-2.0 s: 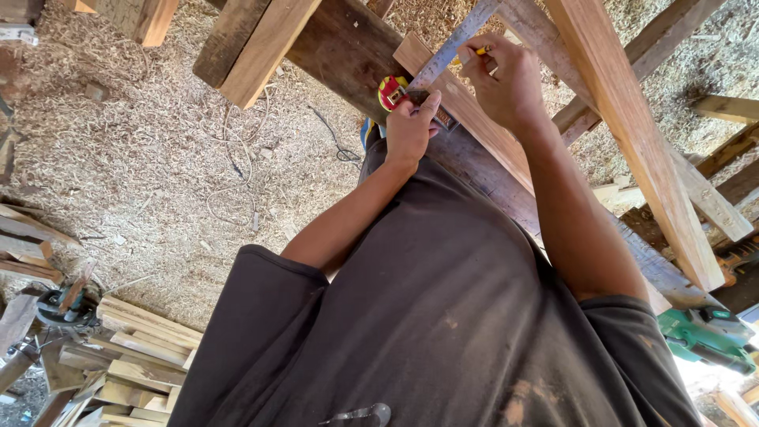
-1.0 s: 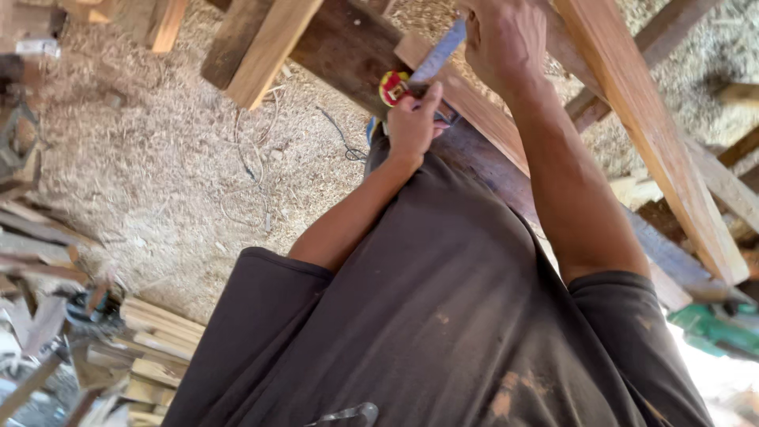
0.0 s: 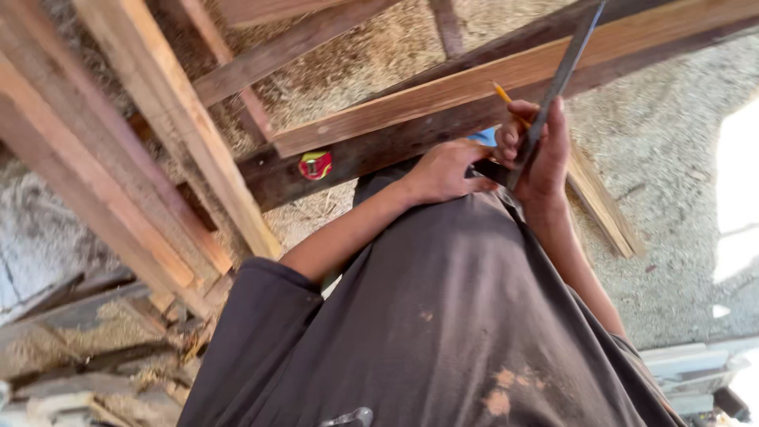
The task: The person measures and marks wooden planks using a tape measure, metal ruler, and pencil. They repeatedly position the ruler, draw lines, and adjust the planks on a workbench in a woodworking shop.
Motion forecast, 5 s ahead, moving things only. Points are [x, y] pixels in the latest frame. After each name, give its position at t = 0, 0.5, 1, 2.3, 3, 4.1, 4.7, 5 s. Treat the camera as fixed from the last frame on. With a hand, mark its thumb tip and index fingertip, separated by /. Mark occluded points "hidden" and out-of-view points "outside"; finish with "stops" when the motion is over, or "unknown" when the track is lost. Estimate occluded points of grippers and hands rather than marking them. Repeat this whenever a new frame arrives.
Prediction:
metal try square with black handle: [543, 113] [462, 72] [464, 54] [272, 153] [289, 172] stops
yellow pencil: [512, 104] [553, 112] [537, 139] [300, 151] [338, 144] hidden hidden hidden
red and yellow tape measure: [314, 165] [314, 165] [314, 165] [319, 225] [261, 209] [261, 151] stops
left hand: [495, 189]/[498, 159] [446, 136]/[446, 119] [448, 121]/[469, 98] [312, 211]/[313, 211] [273, 204]/[255, 206] [290, 151]/[271, 149] [292, 146]/[269, 146] [293, 144]/[268, 149]
right hand: [561, 101]/[511, 105] [531, 121]/[531, 110] [516, 145]/[518, 134] [304, 172]/[304, 165] [339, 178]/[334, 162] [686, 55]/[687, 51] [549, 85]/[589, 54] [541, 85]/[578, 56]

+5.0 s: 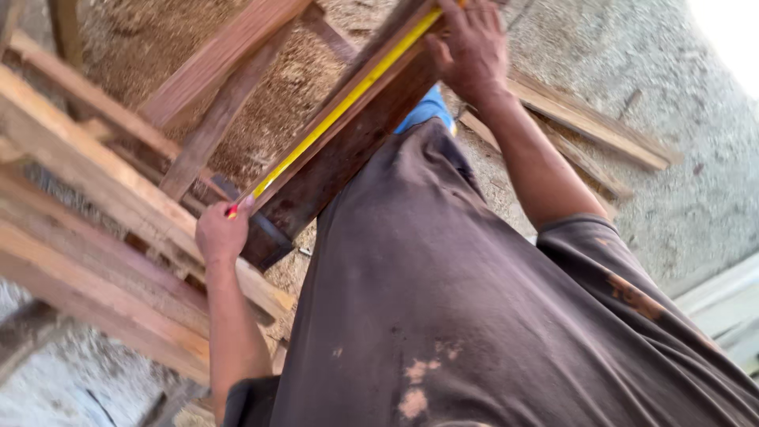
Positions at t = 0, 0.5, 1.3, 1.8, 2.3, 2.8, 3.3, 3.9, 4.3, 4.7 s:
metal try square with black handle: [261, 223] [261, 223] [261, 223] [261, 223] [261, 223] [261, 223] [261, 223] [261, 223] [261, 223] [248, 212]
yellow pencil: hidden outside [420, 56] [409, 52] [418, 61] [420, 61] [392, 84] [419, 59] [405, 79] [418, 78]
red and yellow tape measure: [230, 212] [232, 210] [236, 211] [237, 210] [239, 209] [240, 208] [242, 206] [233, 230] [238, 234] [248, 242]
left hand: [252, 198]/[235, 213] [254, 194]/[237, 210] [258, 196]/[238, 211] [261, 195]/[241, 213] [262, 197]/[241, 215] [264, 196]/[243, 214] [263, 194]/[242, 210] [253, 213]/[243, 233] [242, 220]/[220, 228] [282, 251]/[275, 246]
right hand: [434, 41]/outside [453, 28]/outside [406, 37]/[412, 56] [397, 54]/[407, 46] [399, 64]/[402, 62] [406, 61]/[403, 62] [374, 86]/[377, 82] [394, 66]/[399, 65] [385, 91]/[389, 89] [396, 87]/[402, 85]

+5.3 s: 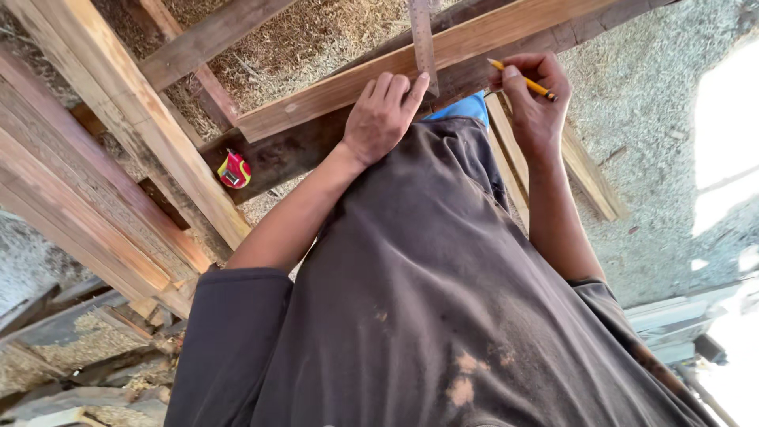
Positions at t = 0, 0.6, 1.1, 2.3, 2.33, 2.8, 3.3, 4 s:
metal try square with black handle: [422, 45] [418, 39] [413, 38] [451, 31] [451, 29] outside [721, 40] outside
yellow pencil: [523, 79] [467, 73] [444, 64] [481, 50] [480, 51] [467, 78] [688, 118] outside
left hand: [408, 102]/[423, 73] [408, 98]/[429, 63] [404, 101]/[425, 63] [432, 89]/[460, 53] [432, 89]/[461, 53] [442, 92]/[456, 45] outside outside
right hand: [510, 68]/[507, 65] [459, 68]/[460, 60] [434, 59]/[437, 47] [473, 42]/[476, 33] [474, 47]/[476, 41] [456, 67]/[455, 71] [686, 89]/[676, 89] outside

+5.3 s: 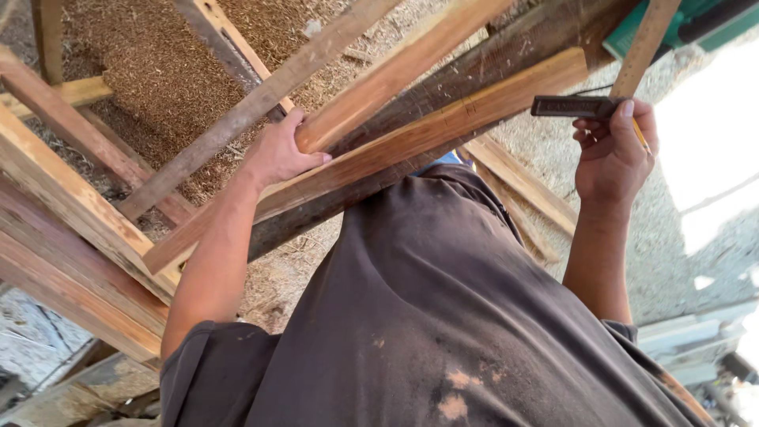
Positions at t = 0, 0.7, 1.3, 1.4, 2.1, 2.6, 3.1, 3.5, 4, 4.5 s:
metal try square with black handle: [634, 65] [604, 119] [598, 104] [598, 97] [606, 94] [640, 55] [633, 30] [619, 33] [608, 40] [606, 51]
yellow pencil: [640, 136] [611, 165] [609, 149] [608, 142] [618, 137] [631, 143] [623, 118] [622, 102] [617, 99] [612, 114]
reddish wooden plank: [368, 93] [353, 100] [352, 103] [354, 101] [366, 97] [372, 106] [381, 123] [384, 127] [388, 131] [385, 122]
left hand: [331, 165]/[310, 122] [312, 162]/[313, 139] [323, 171]/[320, 129] [329, 171]/[317, 123] [334, 162]/[318, 114] [331, 154]/[327, 111] [335, 157]/[332, 113] [337, 164]/[336, 122] [368, 192]/[334, 117] [364, 180]/[338, 123]
right hand: [631, 105]/[622, 107] [609, 139]/[596, 145] [603, 120]/[592, 126] [602, 115]/[592, 119] [613, 107]/[604, 108] [621, 118]/[615, 115] [617, 109]/[608, 109] [613, 89]/[605, 96] [607, 81]/[598, 85] [601, 93]/[594, 96]

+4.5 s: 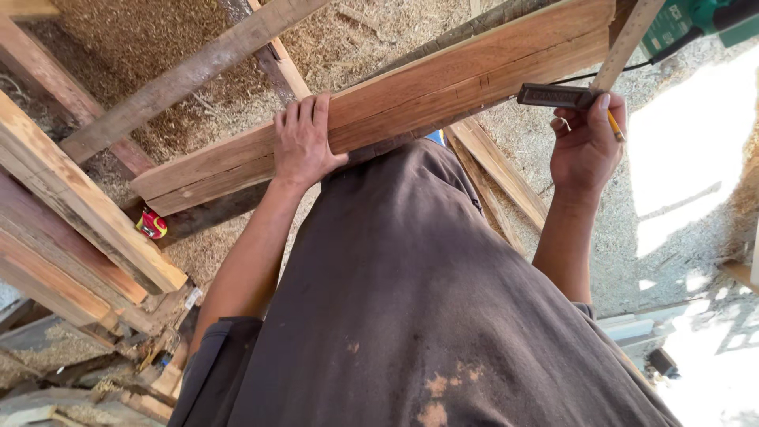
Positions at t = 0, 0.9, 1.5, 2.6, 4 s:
metal try square with black handle: [619, 53] [567, 129] [424, 100] [460, 57] [436, 108]
yellow pencil: [613, 122] [550, 176] [461, 174] hidden [521, 160]
reddish wooden plank: [374, 98] [353, 92] [320, 117] stops
left hand: [345, 160]/[323, 93] [314, 122]/[309, 100] [406, 210]/[400, 133] [178, 182]/[158, 173] [409, 55]/[403, 50]
right hand: [606, 98]/[598, 101] [550, 169]/[542, 162] [444, 161]/[443, 158] [479, 90]/[475, 99] [520, 140]/[509, 146]

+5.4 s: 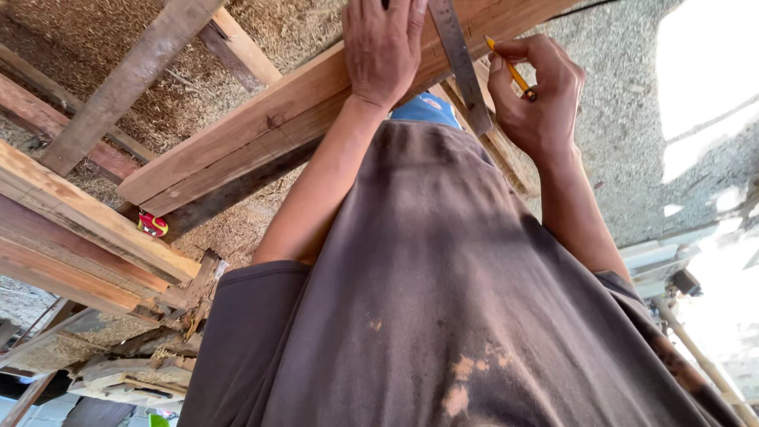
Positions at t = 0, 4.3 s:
yellow pencil: [511, 69] [278, 148]
right hand: [506, 63]/[503, 58] [272, 140]/[263, 140]

